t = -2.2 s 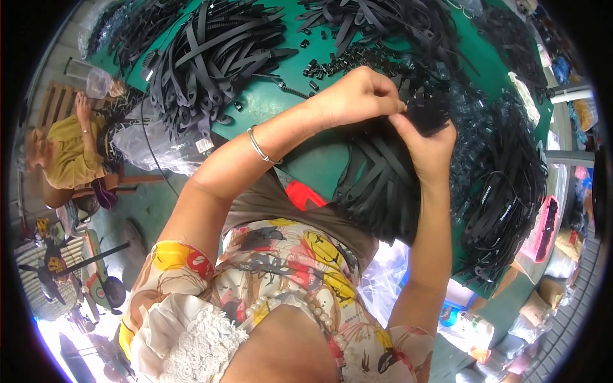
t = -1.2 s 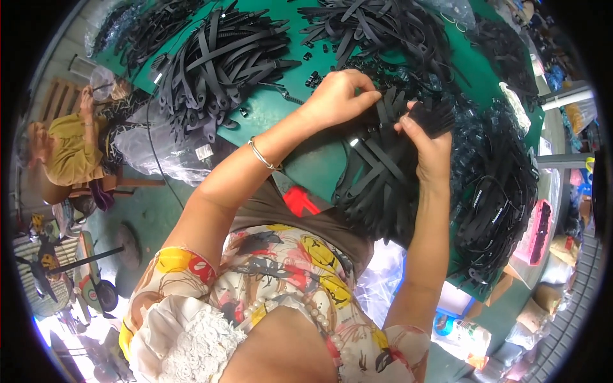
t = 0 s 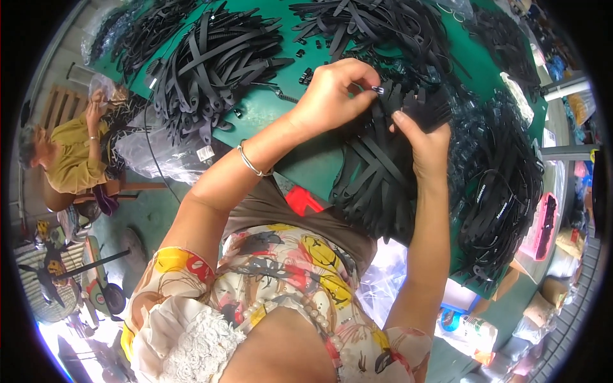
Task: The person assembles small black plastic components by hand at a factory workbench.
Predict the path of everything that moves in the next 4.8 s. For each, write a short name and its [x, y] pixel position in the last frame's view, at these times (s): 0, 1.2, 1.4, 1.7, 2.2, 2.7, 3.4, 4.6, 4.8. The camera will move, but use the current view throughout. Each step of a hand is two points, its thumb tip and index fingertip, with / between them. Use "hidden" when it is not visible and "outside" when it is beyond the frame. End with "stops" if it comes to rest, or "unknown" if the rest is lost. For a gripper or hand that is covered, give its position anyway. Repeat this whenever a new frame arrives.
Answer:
small black plastic buckle: [378, 90] [394, 89] [397, 105] [394, 109] [377, 115] hidden hidden hidden hidden
small black plastic buckle: hidden hidden hidden hidden hidden hidden [314, 92] [386, 101] [388, 100]
black plastic strap: hidden hidden hidden [394, 114] [379, 109] hidden hidden hidden hidden
left hand: [370, 92]/[372, 81] [390, 95]/[388, 92] [397, 110]/[385, 115] [393, 106]/[385, 117] [384, 88]/[380, 101] [352, 83]/[347, 77] [306, 97]/[311, 90] [381, 102]/[385, 95] [382, 104]/[385, 95]
right hand: [399, 113]/[404, 109] [397, 114]/[402, 107] [389, 119]/[399, 106] [387, 120]/[397, 108] [393, 120]/[400, 114] [404, 113]/[409, 101] [405, 113]/[407, 103] [399, 117]/[406, 105] [399, 117]/[406, 104]

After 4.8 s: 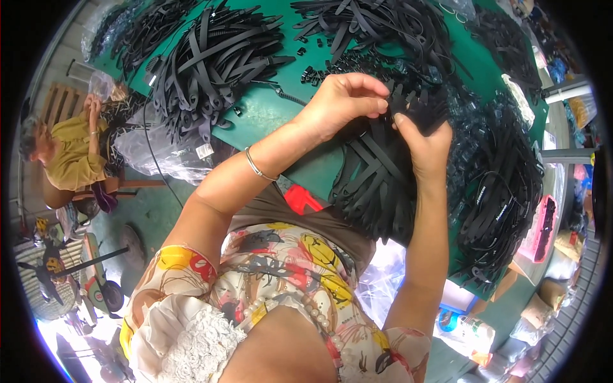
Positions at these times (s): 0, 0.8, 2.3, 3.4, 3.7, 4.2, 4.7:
small black plastic buckle: hidden hidden hidden hidden hidden [331, 96] [376, 98]
left hand: [383, 103]/[385, 94] [381, 107]/[389, 88] [395, 113]/[385, 125] [320, 98]/[321, 89] [318, 98]/[321, 92] [328, 101]/[328, 93] [375, 90]/[376, 92]
right hand: [400, 117]/[407, 104] [399, 115]/[406, 106] [387, 123]/[395, 108] [400, 116]/[409, 101] [398, 115]/[408, 102] [400, 113]/[405, 104] [394, 120]/[401, 110]

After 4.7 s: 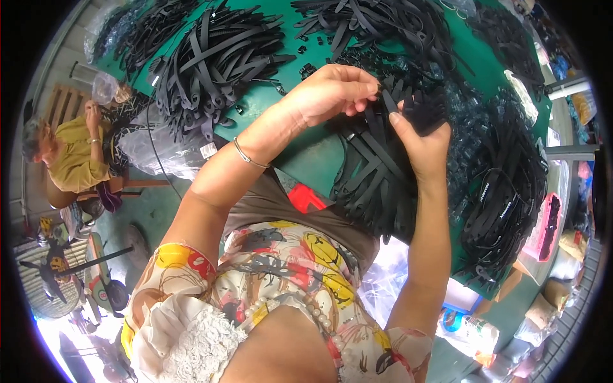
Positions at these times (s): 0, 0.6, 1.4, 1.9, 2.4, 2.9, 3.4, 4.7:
bundle of black straps: [424, 110] [420, 109] [415, 107] [437, 111] [430, 109] [422, 110] [416, 109] [413, 114]
small black plastic buckle: [377, 94] [388, 104] [367, 121] [372, 112] [372, 112] hidden hidden hidden
small black plastic buckle: hidden hidden hidden hidden [322, 79] [383, 105] [385, 108] [366, 121]
black plastic strap: [389, 103] [389, 110] [368, 116] hidden hidden hidden hidden hidden
black plastic strap: hidden hidden hidden hidden hidden [390, 101] [388, 105] [370, 118]
left hand: [376, 86]/[377, 89] [387, 101]/[383, 108] [373, 84]/[371, 93] [316, 71]/[311, 59] [315, 84]/[315, 74] [377, 104]/[376, 97] [379, 110]/[379, 101] [375, 95]/[373, 100]
right hand: [395, 116]/[403, 106] [392, 116]/[400, 106] [389, 116]/[395, 108] [410, 106]/[413, 98] [401, 110]/[403, 102] [392, 116]/[397, 108] [388, 119]/[396, 106] [389, 123]/[397, 112]

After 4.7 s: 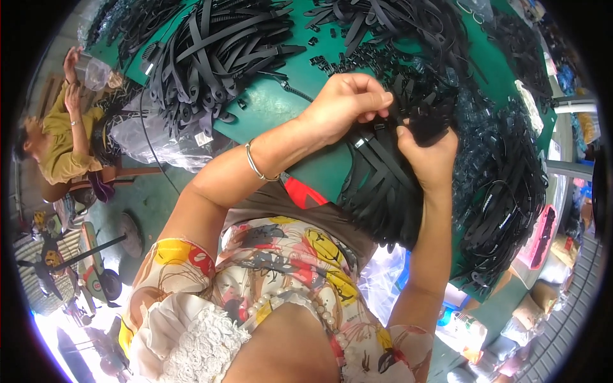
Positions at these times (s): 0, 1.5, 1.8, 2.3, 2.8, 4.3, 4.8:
bundle of black straps: [428, 122] [441, 113] [441, 114] [437, 115] [436, 116] [448, 117] [445, 117]
small black plastic buckle: hidden [355, 122] [389, 91] [404, 93] [410, 105] hidden hidden
left hand: [392, 100]/[389, 104] [347, 121]/[354, 114] [380, 89]/[388, 84] [394, 89]/[402, 84] [403, 107]/[409, 99] [351, 79]/[346, 70] [334, 83]/[337, 69]
right hand: [402, 129]/[411, 118] [417, 116]/[418, 107] [415, 119]/[417, 111] [412, 120]/[413, 108] [409, 120]/[414, 109] [419, 117]/[422, 106] [416, 117]/[423, 107]

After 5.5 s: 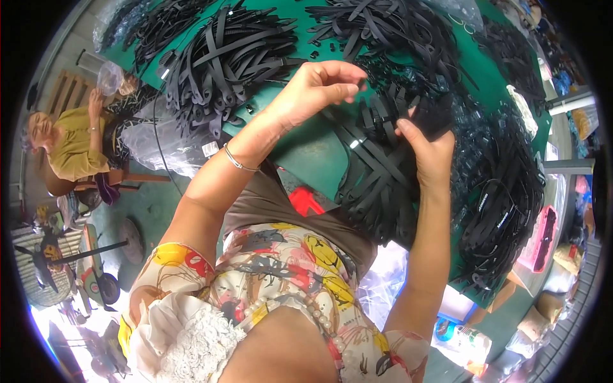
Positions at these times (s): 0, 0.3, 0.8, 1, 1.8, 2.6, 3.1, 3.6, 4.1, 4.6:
small black plastic buckle: [362, 84] [395, 106] [401, 114] [400, 117] hidden hidden hidden hidden hidden hidden
small black plastic buckle: hidden hidden hidden hidden hidden hidden [344, 90] [360, 88] [363, 81] [397, 100]
left hand: [354, 89]/[362, 78] [386, 109]/[399, 100] [394, 114]/[401, 110] [403, 118]/[393, 127] [393, 103]/[390, 113] [356, 89]/[355, 84] [341, 98]/[340, 88] [356, 90]/[358, 82] [360, 83]/[363, 69] [390, 104]/[397, 81]
right hand: [404, 120]/[411, 114] [398, 124]/[408, 119] [397, 126]/[407, 117] [392, 127]/[401, 117] [398, 123]/[403, 115] [406, 119]/[413, 110] [406, 120]/[412, 111] [404, 119]/[409, 110] [400, 122]/[408, 110] [405, 118]/[406, 115]

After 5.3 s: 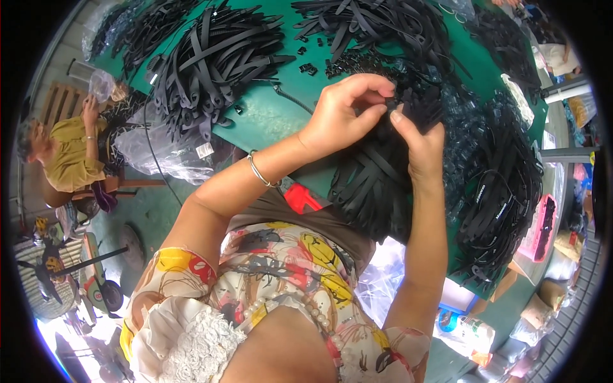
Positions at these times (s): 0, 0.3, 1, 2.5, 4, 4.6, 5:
small black plastic buckle: hidden hidden hidden [372, 98] [381, 88] [386, 101] [390, 111]
left hand: [382, 108]/[389, 87] [390, 98]/[386, 103] [385, 103]/[379, 115] [369, 99]/[363, 105] [372, 92]/[377, 80] [384, 100]/[385, 99] [389, 111]/[380, 115]
right hand: [397, 112]/[398, 111] [395, 112]/[397, 108] [380, 122]/[389, 113] [402, 110]/[402, 94] [396, 113]/[398, 109] [391, 116]/[392, 112] [381, 117]/[394, 105]

